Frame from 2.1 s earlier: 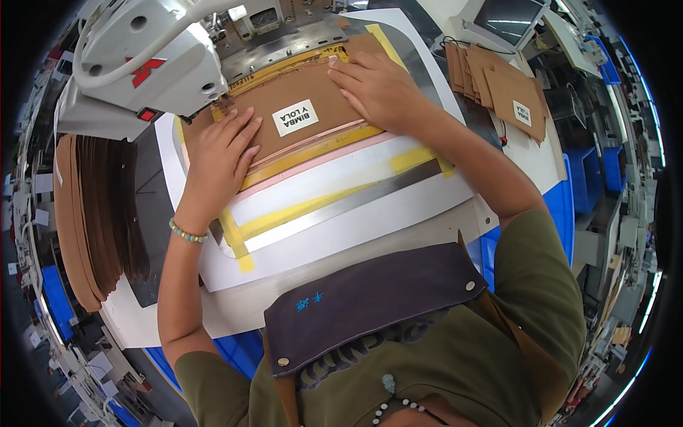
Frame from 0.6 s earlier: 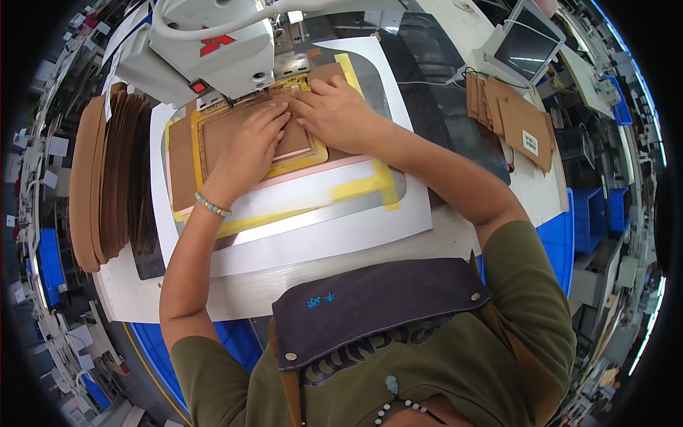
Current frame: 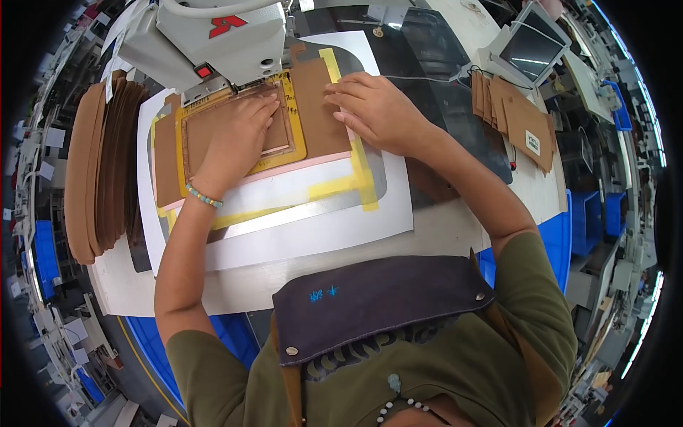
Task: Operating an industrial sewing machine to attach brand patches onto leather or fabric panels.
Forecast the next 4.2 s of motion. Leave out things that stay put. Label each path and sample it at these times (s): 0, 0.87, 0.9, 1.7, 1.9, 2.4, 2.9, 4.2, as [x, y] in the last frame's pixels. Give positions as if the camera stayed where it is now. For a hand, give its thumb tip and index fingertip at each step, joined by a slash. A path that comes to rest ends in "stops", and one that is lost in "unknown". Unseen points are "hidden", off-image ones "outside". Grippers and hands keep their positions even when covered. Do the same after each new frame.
brown fabric panel with labelled pocket: [248, 130] [245, 120] [245, 119] [241, 92] [243, 85] [244, 83] [236, 92] [332, 58]
left hand: [268, 123]/[277, 102] [261, 175]/[273, 132] [261, 177]/[274, 132] [260, 143]/[271, 103] [258, 132]/[263, 97] [225, 109]/[227, 95] [167, 99]/[159, 99] [248, 69]/[236, 62]
right hand: [339, 118]/[328, 99] [292, 163]/[289, 143] [292, 162]/[289, 143] [310, 113]/[305, 97] [312, 111]/[307, 95] [309, 116]/[303, 99] [415, 109]/[406, 95] [308, 127]/[313, 115]

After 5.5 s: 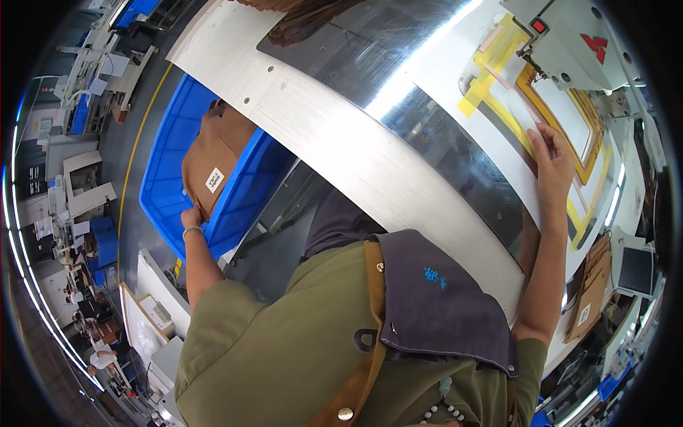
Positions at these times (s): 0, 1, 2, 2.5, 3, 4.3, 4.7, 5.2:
left hand: [205, 198]/[202, 203] [254, 23]/[260, 14] [499, 113]/[509, 83] [498, 100]/[508, 79] [498, 101]/[506, 80] outside outside outside
right hand: [534, 134]/[536, 128] [583, 122]/[580, 120] [573, 128]/[573, 125] [582, 161]/[583, 154] [583, 165]/[576, 162] [584, 149]/[582, 135] [587, 153]/[585, 142] [580, 150]/[579, 138]

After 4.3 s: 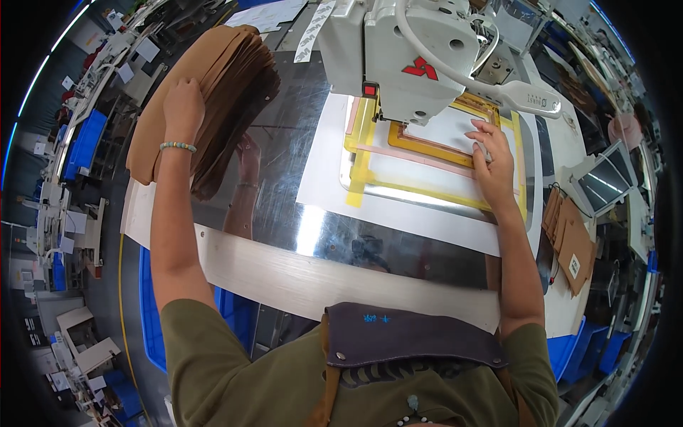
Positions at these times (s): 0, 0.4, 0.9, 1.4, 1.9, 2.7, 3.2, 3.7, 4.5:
large brown fabric panel: [181, 91] [188, 83] [256, 100] [302, 140] [309, 135] [454, 131] [456, 133] [462, 139] [462, 139]
left hand: [199, 85]/[199, 82] [195, 69]/[193, 68] [266, 111]/[281, 92] [265, 195]/[274, 177] [215, 194]/[226, 175] [350, 153]/[370, 142] [348, 161]/[360, 139] [342, 158]/[352, 134] [338, 157]/[354, 135]
right hand: [480, 148]/[471, 138] [484, 149]/[478, 140] [476, 154]/[469, 145] [379, 172]/[374, 158] [384, 167]/[386, 166] [518, 196]/[518, 192] [513, 205]/[516, 188] [513, 201]/[516, 182] [507, 204]/[513, 187]

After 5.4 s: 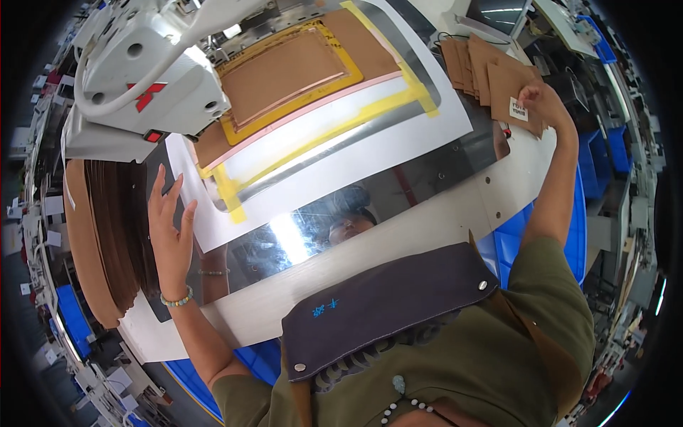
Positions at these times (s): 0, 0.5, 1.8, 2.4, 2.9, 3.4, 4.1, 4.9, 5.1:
large brown fabric panel: [284, 77] [284, 77] [284, 77] [284, 77] [284, 77] [284, 77] [284, 77] [289, 84] [291, 95]
brown pocket patch with white brand label: [516, 98] [517, 94] [293, 39] [277, 75] [282, 76] [289, 70] [273, 73] [278, 90] [280, 101]
left hand: [190, 203]/[182, 176] [173, 197]/[171, 173] [196, 148]/[195, 133] [223, 115]/[231, 95] [218, 117]/[227, 100] [223, 108]/[229, 86] [200, 124]/[211, 106] [188, 128]/[190, 117] [185, 144]/[185, 130]
right hand: [524, 105]/[524, 102] [513, 98]/[514, 92] [312, 32]/[307, 30] [272, 80]/[264, 78] [261, 115]/[238, 126] [263, 113]/[239, 123] [258, 111]/[235, 122] [252, 100]/[233, 99] [256, 112]/[237, 114]

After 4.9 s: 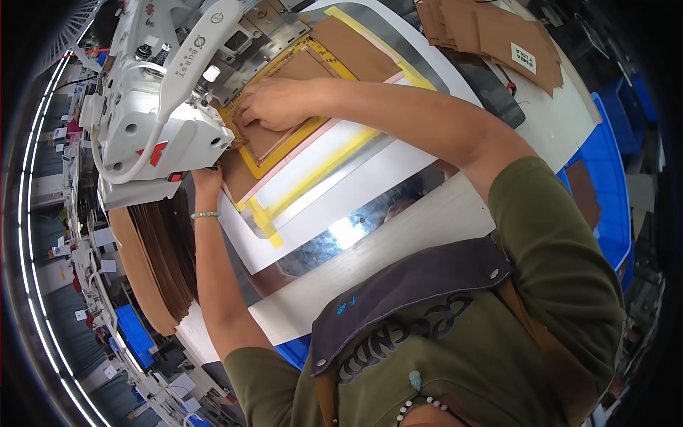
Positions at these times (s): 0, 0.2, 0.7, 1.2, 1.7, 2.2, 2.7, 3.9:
large brown fabric panel: [290, 101] [293, 112] [308, 132] [298, 132] [292, 133] [277, 151] [258, 174] [227, 211]
brown pocket patch with white brand label: [285, 106] [290, 115] [302, 133] [304, 129] [304, 129] [292, 140] [275, 159] [240, 192]
left hand: [217, 154]/[216, 143] [216, 168]/[214, 156] [236, 172]/[236, 159] [274, 170]/[270, 151] [291, 167]/[287, 137] [298, 164]/[290, 138] [296, 165]/[286, 139] [264, 173]/[260, 151]
right hand: [264, 120]/[248, 123] [270, 130]/[254, 135] [285, 145]/[266, 148] [345, 102]/[330, 91] [345, 99]/[330, 87] [335, 110]/[322, 99] [309, 131]/[301, 119] [294, 168]/[276, 153]

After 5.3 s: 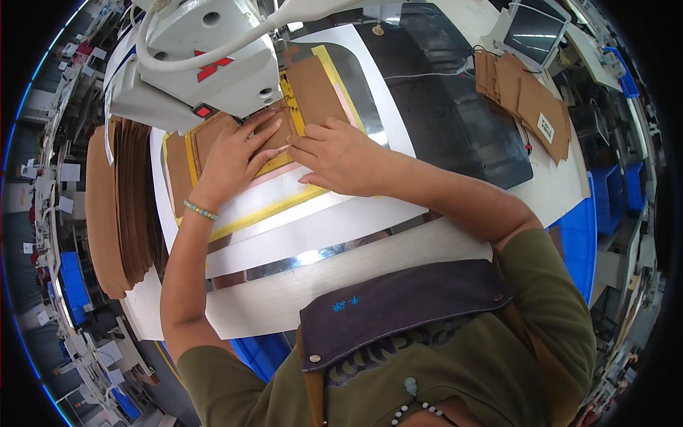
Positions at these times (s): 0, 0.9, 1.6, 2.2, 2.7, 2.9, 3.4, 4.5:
large brown fabric panel: [248, 130] [244, 108] [243, 113] [305, 83] [306, 83] [243, 140] [206, 238] [236, 364]
brown pocket patch with white brand label: [241, 133] [237, 111] [234, 117] [302, 82] [306, 84] [246, 138] [204, 244] [234, 363]
left hand: [274, 155]/[279, 125] [251, 135]/[256, 120] [177, 130]/[171, 123] [224, 110]/[219, 99] [222, 113]/[217, 112] [182, 176]/[176, 178] [170, 274]/[154, 277] [227, 400]/[222, 404]
right hand: [306, 184]/[295, 153] [303, 155]/[299, 135] [547, 337]/[536, 365] [316, 179]/[294, 166] [315, 154]/[309, 141] [325, 148]/[321, 134] [336, 139]/[332, 123] [334, 122]/[339, 114]

